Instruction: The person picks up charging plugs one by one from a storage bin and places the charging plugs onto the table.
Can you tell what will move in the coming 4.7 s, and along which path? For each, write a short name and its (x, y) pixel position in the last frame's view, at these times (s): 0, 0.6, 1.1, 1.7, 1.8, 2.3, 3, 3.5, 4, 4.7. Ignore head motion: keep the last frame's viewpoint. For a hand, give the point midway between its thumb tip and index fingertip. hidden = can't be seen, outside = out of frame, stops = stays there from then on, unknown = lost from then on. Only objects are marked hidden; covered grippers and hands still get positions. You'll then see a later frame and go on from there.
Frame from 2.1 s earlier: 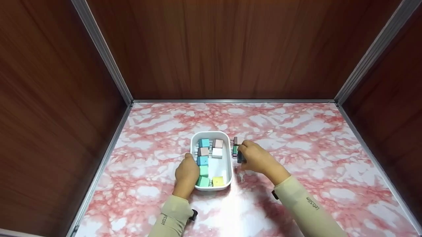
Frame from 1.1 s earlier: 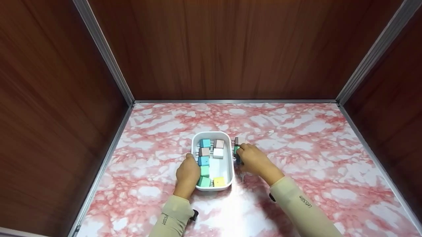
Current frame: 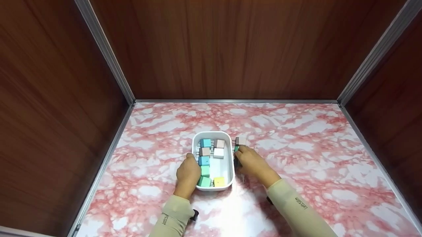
right hand: (240, 160) (239, 161) (240, 162) (240, 159) (241, 159) (241, 154) (230, 158) (224, 167) (223, 174) (222, 176)

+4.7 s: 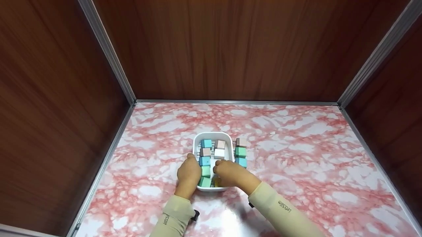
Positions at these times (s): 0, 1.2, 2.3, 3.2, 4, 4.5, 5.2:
yellow charging plug: (218, 182) (217, 181) (220, 173) (231, 163) (239, 161) (242, 163) (242, 169)
right hand: (222, 177) (224, 178) (227, 173) (236, 163) (243, 161) (249, 163) (248, 169)

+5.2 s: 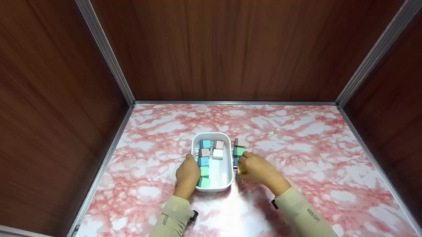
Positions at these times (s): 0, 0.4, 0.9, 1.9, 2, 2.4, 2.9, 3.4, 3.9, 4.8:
right hand: (246, 169) (243, 171) (242, 173) (242, 174) (242, 174) (242, 172) (243, 167) (236, 158) (225, 161) (211, 175)

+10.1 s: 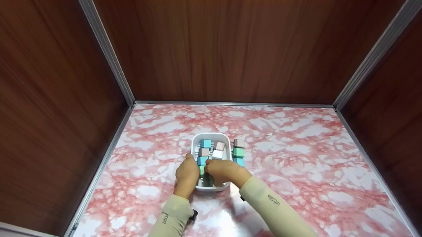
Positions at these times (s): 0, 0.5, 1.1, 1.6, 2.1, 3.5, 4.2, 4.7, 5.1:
green charging plug: (208, 179) (213, 172) (218, 164) (225, 159) (233, 158) (252, 167) (254, 174) stops
right hand: (219, 177) (221, 172) (225, 164) (231, 159) (237, 158) (254, 169) (260, 174) (260, 177) (259, 178)

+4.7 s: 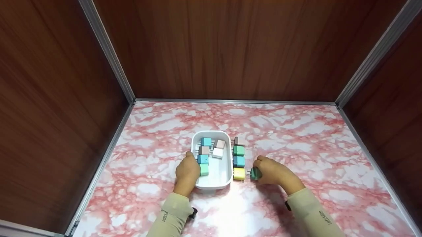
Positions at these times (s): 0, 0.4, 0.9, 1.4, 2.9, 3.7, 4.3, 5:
right hand: (260, 175) (259, 176) (260, 176) (259, 176) (219, 157) (208, 168) stops

